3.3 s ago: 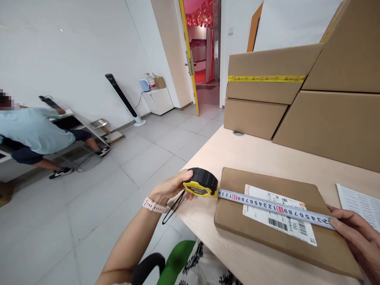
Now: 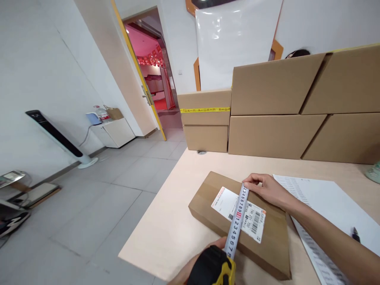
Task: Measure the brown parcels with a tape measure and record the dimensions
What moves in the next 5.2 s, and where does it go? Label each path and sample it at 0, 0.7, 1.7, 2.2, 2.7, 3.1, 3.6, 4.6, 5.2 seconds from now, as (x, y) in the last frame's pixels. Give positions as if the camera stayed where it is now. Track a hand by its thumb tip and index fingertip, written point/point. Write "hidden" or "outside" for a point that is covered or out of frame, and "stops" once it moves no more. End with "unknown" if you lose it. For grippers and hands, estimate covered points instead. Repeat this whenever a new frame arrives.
yellow and black tape measure: (214, 269) outside outside outside outside (153, 239) (173, 211) (218, 183) (213, 189)
small brown parcel with shipping label: (242, 219) (242, 219) (242, 219) (242, 219) (242, 219) (242, 219) (244, 214) (238, 162) (239, 160)
left hand: (211, 278)/(228, 240) outside/(225, 238) outside/(226, 238) outside/(226, 239) outside/(225, 243) (133, 256)/(154, 208) (163, 204)/(178, 189) (207, 170)/(231, 175) (207, 173)/(229, 176)
right hand: (244, 183)/(244, 189) (243, 185)/(246, 190) (244, 185)/(246, 190) (244, 186)/(246, 190) (245, 182)/(244, 187) (299, 222)/(286, 192) (280, 252)/(277, 212) (264, 140)/(255, 141) (241, 131)/(232, 142)

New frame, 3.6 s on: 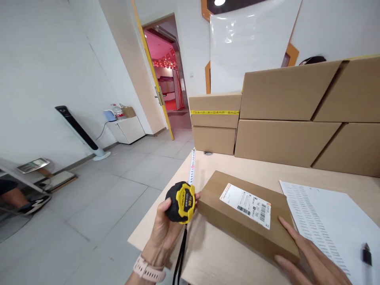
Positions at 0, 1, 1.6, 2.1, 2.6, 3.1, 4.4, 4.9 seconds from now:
yellow and black tape measure: (180, 203) (224, 180) (218, 186) (218, 187) (218, 189) (225, 212) (224, 195) (220, 192)
small brown parcel with shipping label: (246, 214) (244, 164) (246, 159) stops
black and clear pen: (368, 262) hidden hidden hidden hidden hidden outside outside
left hand: (172, 195)/(185, 184) (214, 168)/(237, 174) (213, 170)/(235, 175) (213, 171)/(234, 178) (214, 172)/(235, 180) (225, 234)/(234, 177) (222, 202)/(226, 179) outside
right hand: (281, 254)/(281, 215) (271, 144)/(263, 144) (249, 134)/(239, 144) (248, 136)/(237, 146) (248, 136)/(239, 146) (266, 137)/(264, 138) outside outside/(362, 245)

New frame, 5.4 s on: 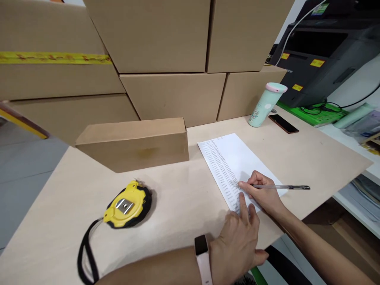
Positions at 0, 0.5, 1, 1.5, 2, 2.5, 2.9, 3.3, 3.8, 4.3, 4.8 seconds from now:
black and clear pen: (273, 187) (272, 177) (273, 180) (273, 180) (273, 179) (274, 179) (274, 179) (277, 179) (281, 180) stops
right hand: (239, 182)/(251, 187) (244, 181)/(253, 188) (244, 182)/(253, 189) (244, 183)/(253, 189) (244, 184)/(254, 189) (245, 183)/(255, 189) stops

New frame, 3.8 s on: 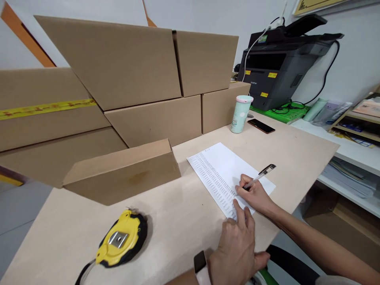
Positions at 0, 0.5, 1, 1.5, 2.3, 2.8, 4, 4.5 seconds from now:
yellow and black tape measure: (122, 239) (122, 239) (122, 239) (122, 239) (122, 239) (134, 238) outside outside
small brown parcel with shipping label: (125, 172) (125, 172) (125, 172) (125, 172) (125, 172) (125, 172) (135, 236) (133, 234)
black and clear pen: (256, 179) (257, 179) (257, 178) (257, 179) (255, 201) (226, 200) stops
left hand: (269, 255)/(247, 207) (269, 258)/(247, 208) (269, 258)/(247, 208) (270, 258)/(247, 208) (256, 242)/(247, 211) (157, 260)/(140, 211) unknown
right hand: (237, 187)/(245, 191) (237, 186)/(246, 190) (237, 186)/(246, 190) (238, 186)/(246, 189) (242, 179)/(236, 176) (229, 179)/(225, 165) (154, 239)/(144, 237) outside/(110, 264)

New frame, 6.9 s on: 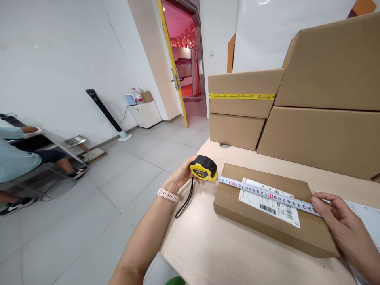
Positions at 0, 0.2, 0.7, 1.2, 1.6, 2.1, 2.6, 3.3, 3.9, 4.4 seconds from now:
yellow and black tape measure: (204, 169) (204, 169) (204, 169) (204, 169) (203, 169) (213, 199) (277, 259) (281, 242) (280, 266) (291, 281)
left hand: (197, 155)/(204, 168) (197, 155)/(204, 168) (197, 154)/(204, 168) (196, 154)/(203, 169) (197, 156)/(205, 172) (199, 199)/(231, 180) unknown
right hand: (311, 197)/(312, 198) (310, 197)/(311, 198) (308, 199)/(311, 198) (310, 197)/(311, 198) (310, 199)/(311, 198) (370, 193)/(366, 194) (275, 176)/(274, 179) (264, 166)/(266, 163) (264, 172)/(275, 176) (264, 173)/(274, 176)

